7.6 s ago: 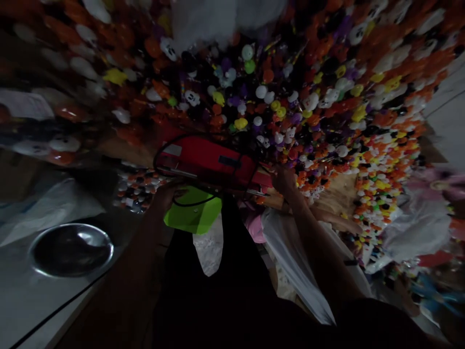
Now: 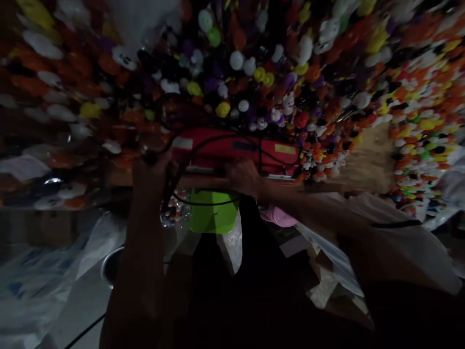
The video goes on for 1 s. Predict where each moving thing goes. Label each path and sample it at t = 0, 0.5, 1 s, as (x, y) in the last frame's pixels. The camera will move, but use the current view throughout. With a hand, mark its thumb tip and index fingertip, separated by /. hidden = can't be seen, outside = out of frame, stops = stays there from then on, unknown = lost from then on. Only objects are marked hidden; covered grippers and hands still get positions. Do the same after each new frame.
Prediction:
red heat sealer: (232, 154) (230, 161) (226, 164)
black power cord: (169, 179) (211, 174) (213, 178)
left hand: (175, 153)/(173, 159) (226, 181)/(223, 178) (227, 188)/(227, 188)
right hand: (227, 172)/(227, 172) (241, 198)/(231, 186) (297, 157)/(283, 163)

